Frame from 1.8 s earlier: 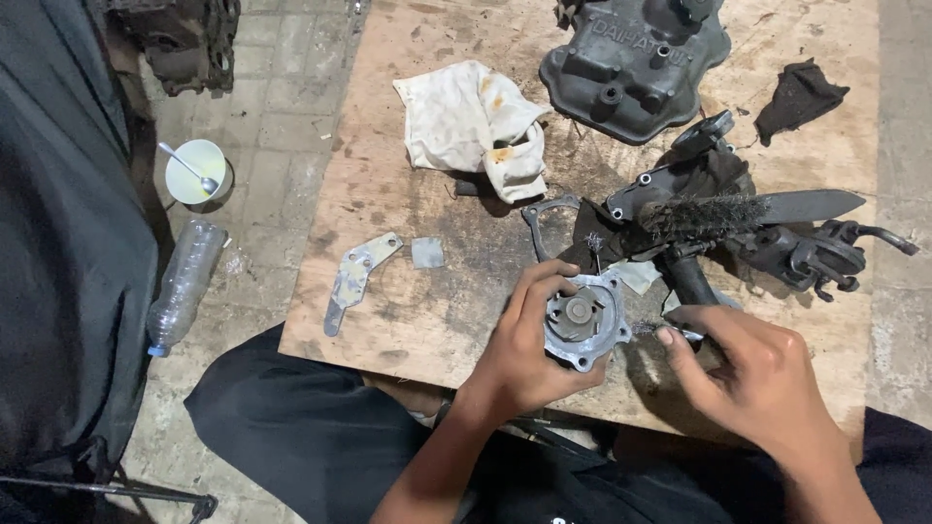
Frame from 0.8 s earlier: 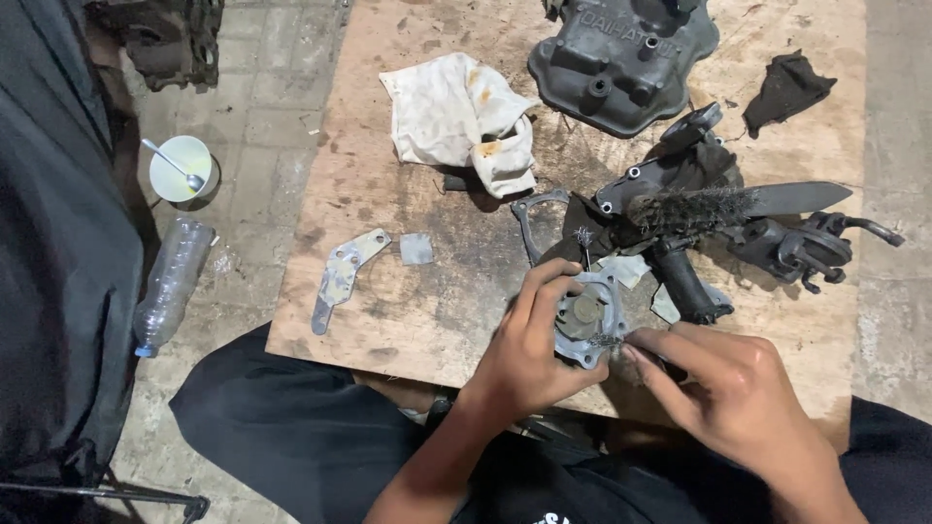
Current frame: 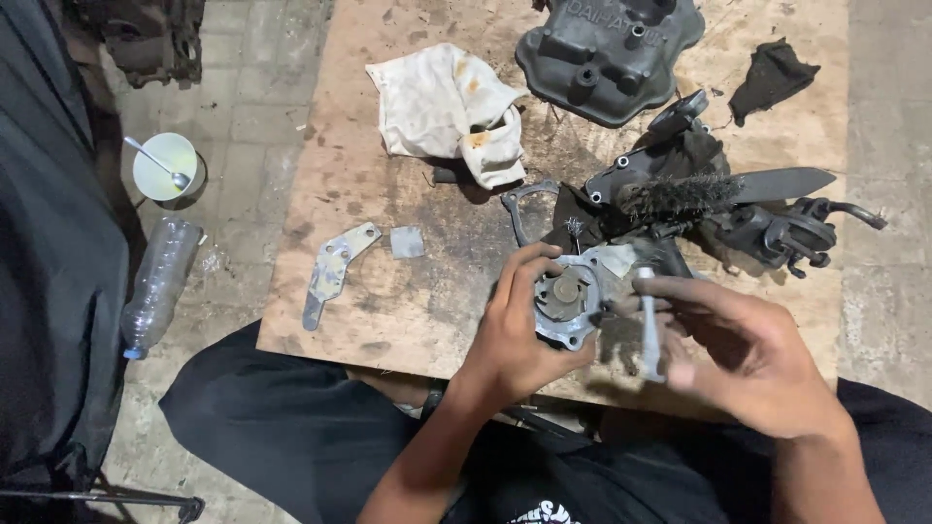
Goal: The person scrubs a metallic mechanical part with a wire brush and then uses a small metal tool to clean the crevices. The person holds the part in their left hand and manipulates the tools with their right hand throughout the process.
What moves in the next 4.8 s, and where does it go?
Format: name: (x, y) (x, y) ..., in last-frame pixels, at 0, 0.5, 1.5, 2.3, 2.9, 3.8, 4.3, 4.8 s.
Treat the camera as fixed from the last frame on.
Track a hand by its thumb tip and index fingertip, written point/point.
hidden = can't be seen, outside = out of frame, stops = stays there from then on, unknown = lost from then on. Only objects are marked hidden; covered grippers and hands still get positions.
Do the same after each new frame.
small metal-handled wire brush: (650, 326) (654, 309) (645, 366) (636, 374) (657, 311) (650, 333) (657, 287) (655, 286)
left hand: (603, 345)/(560, 271) (597, 344)/(558, 267) (573, 330)/(569, 268) (592, 339)/(560, 271) (590, 331)/(557, 267) (590, 319)/(556, 278) stops
right hand: (668, 377)/(648, 289) (642, 286)/(667, 272) (617, 321)/(622, 372) (603, 345)/(602, 375) (647, 271)/(638, 328) (633, 291)/(633, 372) (648, 237)/(634, 310) (644, 237)/(635, 312)

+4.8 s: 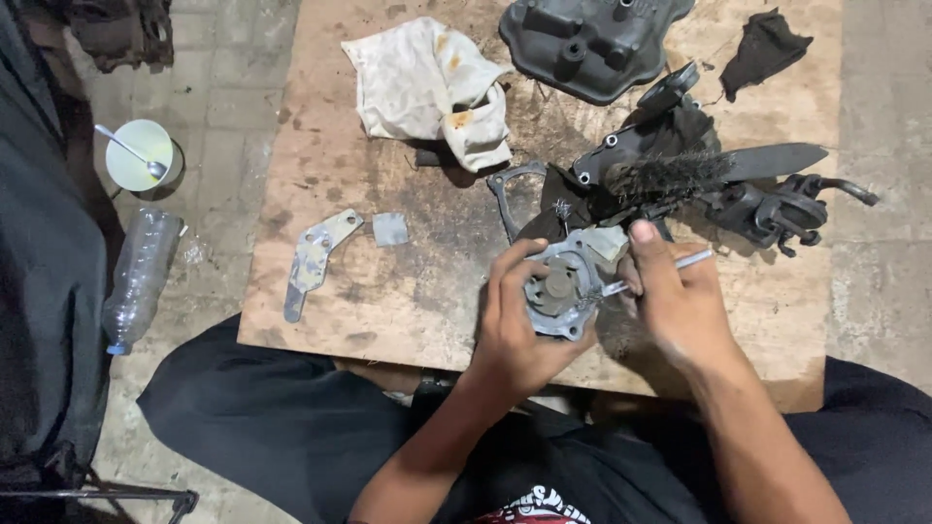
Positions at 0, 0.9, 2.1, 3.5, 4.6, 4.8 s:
small metal-handled wire brush: (655, 272) (661, 315) (634, 360) (617, 370) (662, 310) (636, 338)
left hand: (589, 310)/(554, 274) (589, 310)/(554, 265) (572, 302)/(560, 268) (601, 333)/(550, 267) (594, 323)/(553, 259) (603, 321)/(548, 263)
right hand: (645, 222)/(635, 300) (625, 266)/(630, 346) (606, 323)/(622, 383) (584, 342)/(584, 376) (628, 280)/(638, 317) (600, 306)/(616, 345)

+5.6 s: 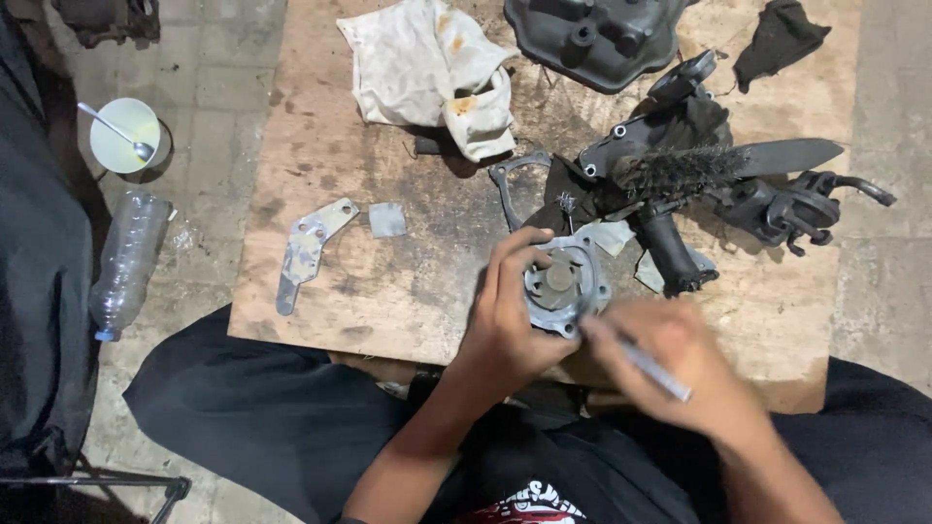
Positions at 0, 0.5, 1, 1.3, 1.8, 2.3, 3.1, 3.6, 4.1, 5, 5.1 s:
small metal-handled wire brush: (636, 357) (615, 370) (645, 345) (631, 375) (655, 330) (655, 318) (659, 321) (660, 322) (647, 313) stops
left hand: (587, 321)/(549, 262) (586, 316)/(545, 262) (583, 319)/(549, 260) (586, 300)/(552, 252) (593, 316)/(552, 255) (585, 319)/(553, 244) (588, 319)/(554, 248) (591, 313)/(557, 250) (597, 316)/(556, 246) (584, 314)/(555, 240) (586, 320)/(557, 244)
right hand: (590, 331)/(610, 363) (567, 355)/(576, 373) (590, 331)/(607, 356) (583, 379)/(562, 371) (598, 320)/(616, 353) (611, 294)/(625, 327) (610, 301)/(631, 347) (604, 314)/(619, 351) (589, 316)/(621, 357) stops

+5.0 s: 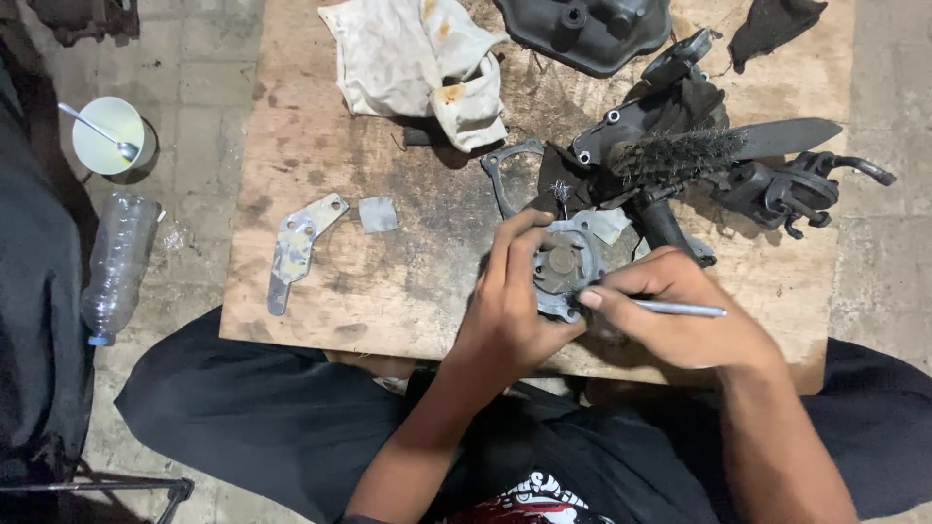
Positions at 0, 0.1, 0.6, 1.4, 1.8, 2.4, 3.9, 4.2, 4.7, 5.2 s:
small metal-handled wire brush: (651, 306) (652, 305) (651, 306) (641, 332) (633, 330) (624, 349) (653, 317) (624, 350) (645, 339) (655, 322)
left hand: (582, 308)/(552, 233) (584, 314)/(553, 237) (597, 311)/(551, 240) (588, 305)/(557, 242) (578, 310)/(551, 242) (571, 302)/(550, 235) (578, 314)/(548, 243) (582, 317)/(547, 236) (601, 324)/(553, 246) (580, 317)/(557, 249)
right hand: (592, 307)/(620, 344) (593, 306)/(616, 346) (592, 312)/(618, 349) (588, 310)/(607, 335) (583, 311)/(621, 347) (574, 337)/(594, 365) (598, 312)/(627, 354) (577, 340)/(608, 367) (587, 336)/(603, 364) (605, 316)/(638, 352)

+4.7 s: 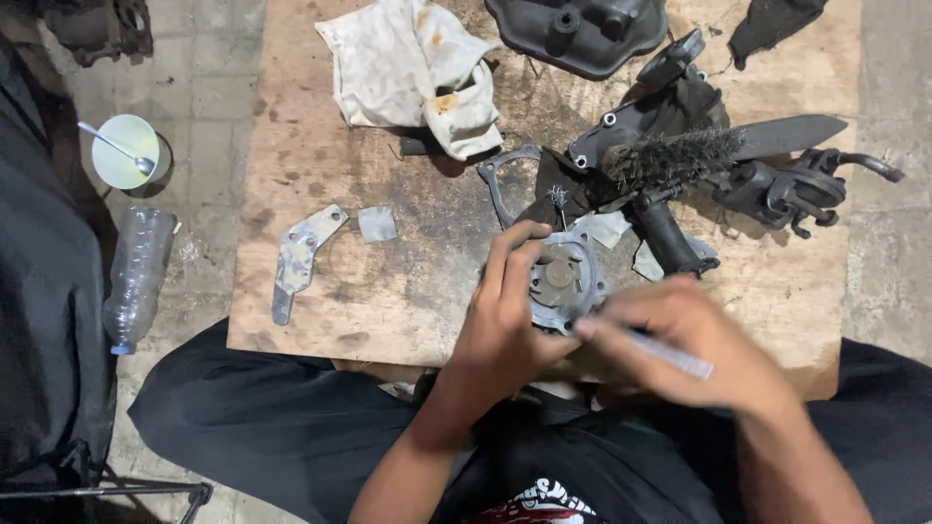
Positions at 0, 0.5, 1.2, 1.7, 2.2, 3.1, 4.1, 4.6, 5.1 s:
small metal-handled wire brush: (645, 344) (655, 327) (632, 268) (644, 268) (639, 280) (627, 353) (626, 364) (615, 371) (650, 326)
left hand: (601, 329)/(550, 251) (581, 322)/(555, 254) (580, 321)/(560, 249) (575, 332)/(563, 250) (576, 332)/(569, 252) (543, 365)/(550, 229) (574, 333)/(549, 224) (565, 336)/(549, 222) (572, 329)/(549, 215)
right hand: (586, 342)/(603, 369) (604, 321)/(639, 356) (588, 253)/(599, 271) (601, 254)/(613, 271) (595, 261)/(603, 283) (581, 334)/(591, 345) (591, 340)/(584, 349) (577, 357)/(587, 368) (601, 305)/(622, 345)

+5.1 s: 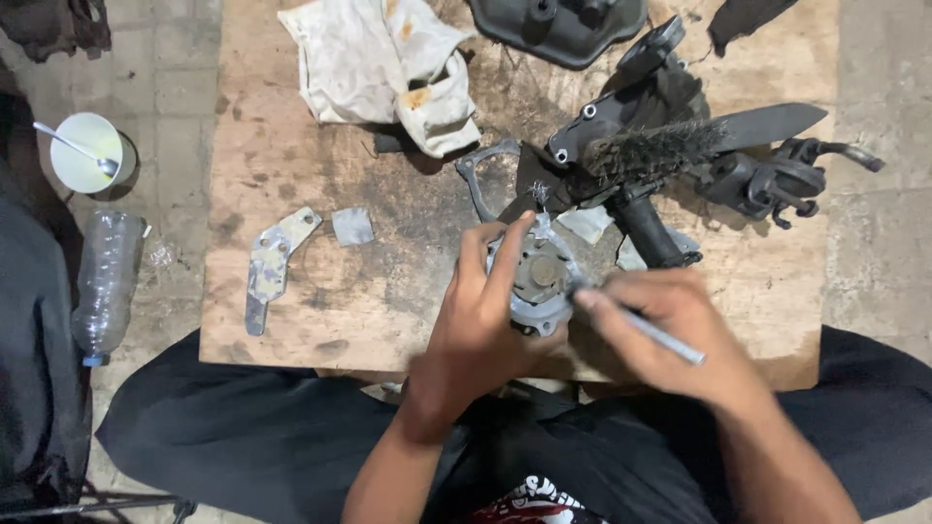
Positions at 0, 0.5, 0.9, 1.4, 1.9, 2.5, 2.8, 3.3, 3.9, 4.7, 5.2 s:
metal water pump with impeller: (540, 278) (541, 279) (542, 277) (544, 281) (546, 277) (552, 278) (551, 271) (549, 272) (547, 273) (505, 267) (508, 267)
small metal-handled wire brush: (638, 323) (636, 337) (643, 316) (625, 360) (620, 362) (637, 353) (644, 349) (615, 375) (591, 374) (624, 312) (554, 323)
left hand: (560, 328)/(532, 213) (565, 334)/(531, 216) (560, 317)/(529, 214) (570, 338)/(535, 217) (559, 333)/(537, 216) (573, 326)/(535, 214) (569, 331)/(534, 213) (567, 330)/(523, 213) (553, 321)/(525, 222) (539, 314)/(483, 214) (546, 308)/(483, 223)
right hand: (588, 303)/(611, 342) (576, 332)/(585, 362) (596, 296)/(613, 333) (586, 349)/(567, 349) (576, 348)/(567, 354) (581, 328)/(607, 358) (584, 328)/(608, 353) (564, 338)/(587, 357) (552, 326)/(582, 349) (597, 283)/(603, 292) (604, 218)/(592, 202)

